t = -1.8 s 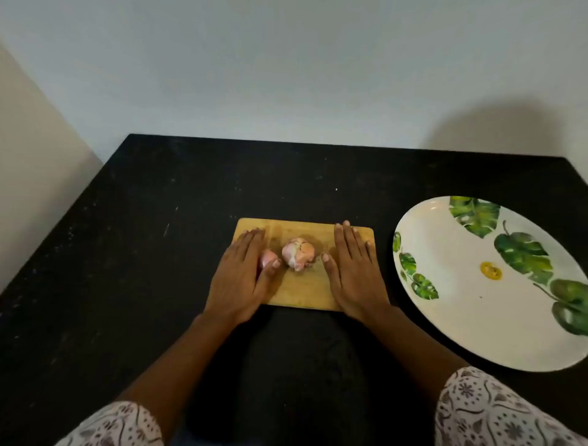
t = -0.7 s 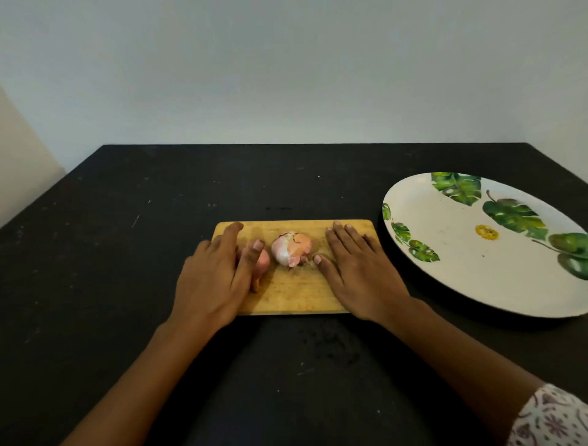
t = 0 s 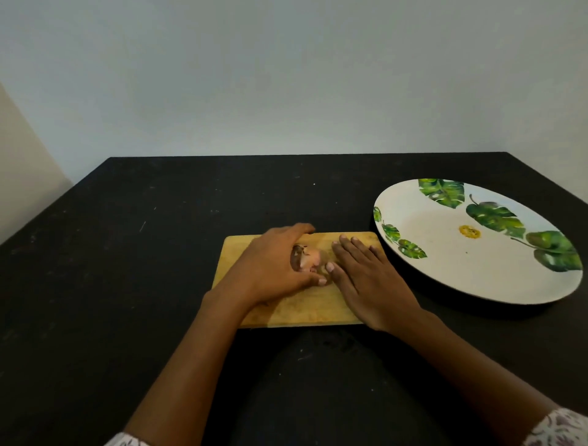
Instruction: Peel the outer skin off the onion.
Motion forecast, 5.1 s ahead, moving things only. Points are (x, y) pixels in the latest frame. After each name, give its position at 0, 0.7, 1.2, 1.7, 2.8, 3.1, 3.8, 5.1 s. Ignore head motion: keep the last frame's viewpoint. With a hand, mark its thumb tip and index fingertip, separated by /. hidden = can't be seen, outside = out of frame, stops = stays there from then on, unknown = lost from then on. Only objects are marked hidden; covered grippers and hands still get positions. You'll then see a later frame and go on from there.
red onion with pale papery skin: (306, 259) (322, 247) (323, 257) (332, 249) (326, 258) (331, 254) (342, 256) (339, 249)
left hand: (327, 275)/(318, 221) (349, 263)/(335, 220) (312, 236)/(319, 221) (295, 237)/(302, 223) (310, 241)/(279, 247) (309, 231)/(277, 241) (333, 231)/(316, 216) (322, 236)/(322, 220)
right hand: (326, 262)/(332, 238) (342, 239)/(321, 241) (338, 244)/(320, 242) (350, 240)/(327, 237) (340, 241)/(314, 238) (344, 235)/(316, 238) (352, 236)/(334, 240) (353, 230)/(333, 222)

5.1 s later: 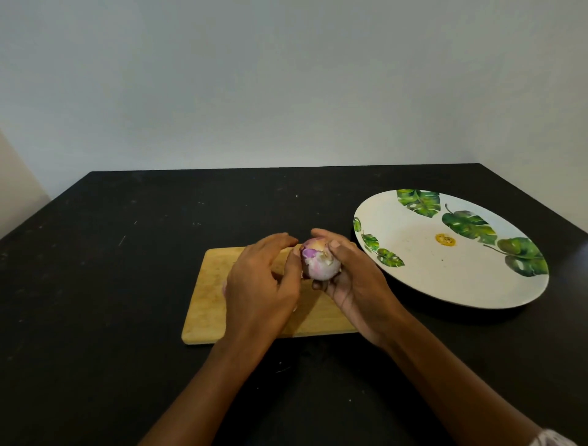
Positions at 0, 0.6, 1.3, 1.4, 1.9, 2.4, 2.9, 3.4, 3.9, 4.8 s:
red onion with pale papery skin: (321, 259) (314, 272) (311, 272) (309, 271) (315, 256) (324, 252) (318, 261) (312, 261) (334, 251) (323, 264)
large pink onion skin piece: hidden hidden hidden hidden (280, 245) (270, 248) (244, 250) stops
left hand: (298, 248)/(299, 231) (294, 258)/(296, 252) (295, 249)/(293, 224) (295, 245)/(284, 213) (267, 237)/(269, 224) (268, 238)/(267, 230) (309, 265)/(309, 243) (301, 257)/(300, 241) (297, 254)/(302, 243) (309, 255)/(297, 246)
right hand: (329, 240)/(311, 233) (317, 252)/(303, 252) (317, 252)/(301, 252) (315, 251)/(300, 250) (331, 242)/(314, 238) (335, 241)/(326, 238) (323, 247)/(314, 243) (319, 252)/(310, 239) (328, 250)/(333, 227) (328, 246)/(311, 245)

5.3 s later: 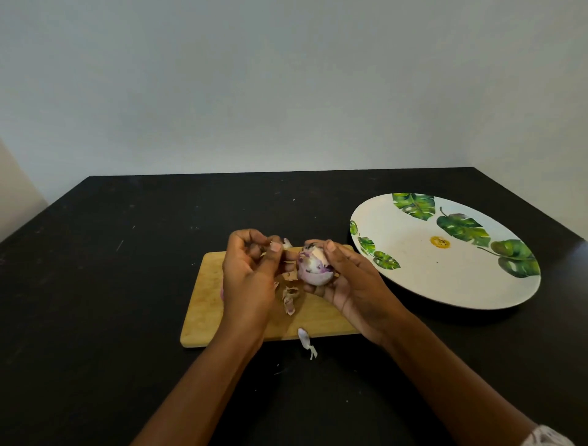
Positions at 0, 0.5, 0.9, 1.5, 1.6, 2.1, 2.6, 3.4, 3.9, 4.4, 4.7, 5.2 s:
red onion with pale papery skin: (315, 265) (318, 266) (320, 267) (318, 265) (317, 265) (314, 263) (310, 268) (323, 257) (331, 254) (322, 270) (329, 253) (321, 267)
left hand: (276, 243)/(271, 237) (321, 260)/(317, 235) (293, 244)/(298, 236) (306, 260)/(306, 241) (303, 260)/(301, 239) (312, 262)/(303, 233) (296, 255)/(303, 238) (263, 249)/(270, 240) (296, 254)/(298, 245) (302, 255)/(285, 229) (292, 247)/(287, 233) (328, 287)/(323, 233)
right hand: (324, 245)/(302, 245) (325, 244)/(307, 245) (327, 243)/(303, 248) (327, 248)/(307, 241) (323, 246)/(306, 242) (304, 284)/(302, 243) (295, 287)/(300, 252) (335, 258)/(302, 258) (346, 254)/(306, 257) (326, 263)/(295, 262) (336, 244)/(307, 247) (326, 245)/(303, 254)

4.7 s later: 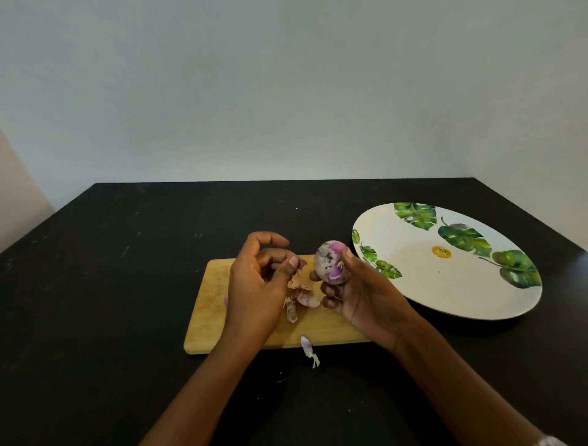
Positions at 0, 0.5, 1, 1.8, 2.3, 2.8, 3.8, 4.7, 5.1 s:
red onion with pale papery skin: (332, 262) (324, 275) (322, 273) (330, 262) (325, 269) (328, 264) (322, 272) (320, 279) (324, 279)
left hand: (296, 255)/(291, 242) (331, 296)/(327, 242) (327, 281)/(318, 241) (292, 259)/(288, 235) (302, 264)/(289, 237) (290, 254)/(290, 247) (286, 258)/(272, 235) (313, 266)/(301, 243) (315, 271)/(310, 249)
right hand: (339, 253)/(310, 256) (329, 254)/(306, 263) (326, 256)/(309, 268) (337, 247)/(316, 256) (320, 264)/(315, 258) (338, 254)/(316, 257) (324, 260)/(310, 268) (319, 272)/(305, 263) (321, 275)/(310, 263)

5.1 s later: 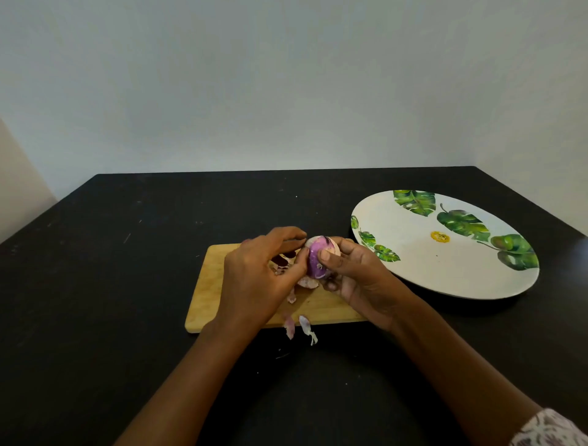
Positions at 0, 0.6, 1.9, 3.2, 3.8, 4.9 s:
left hand: (312, 248)/(308, 228) (311, 244)/(300, 216) (272, 243)/(275, 227) (305, 251)/(298, 225) (301, 246)/(294, 223) (312, 253)/(306, 229)
right hand: (318, 253)/(308, 244) (315, 256)/(307, 242) (310, 271)/(310, 236) (313, 278)/(315, 232) (313, 273)/(318, 229) (304, 274)/(318, 229)

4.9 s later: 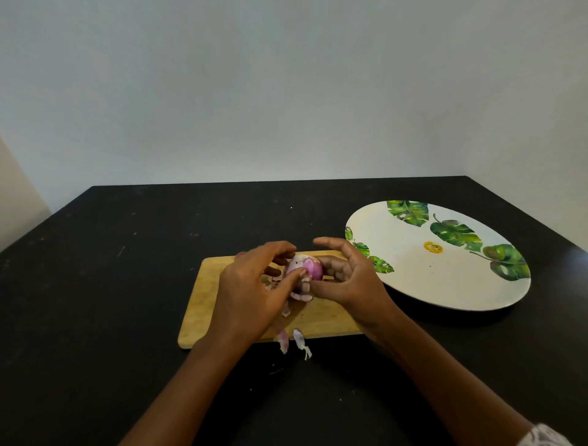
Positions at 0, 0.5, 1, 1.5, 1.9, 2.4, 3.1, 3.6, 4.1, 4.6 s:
left hand: (305, 267)/(299, 243) (300, 272)/(296, 247) (291, 277)/(287, 239) (266, 260)/(260, 237) (289, 258)/(285, 252) (303, 269)/(292, 240) (274, 259)/(267, 231) (270, 253)/(269, 243) (300, 271)/(296, 245) (295, 269)/(291, 255)
right hand: (298, 287)/(312, 242) (297, 288)/(316, 241) (296, 288)/(314, 243) (311, 285)/(315, 239) (306, 280)/(318, 239) (306, 282)/(316, 239) (317, 272)/(313, 238) (310, 277)/(318, 240) (301, 287)/(318, 237) (302, 290)/(318, 237)

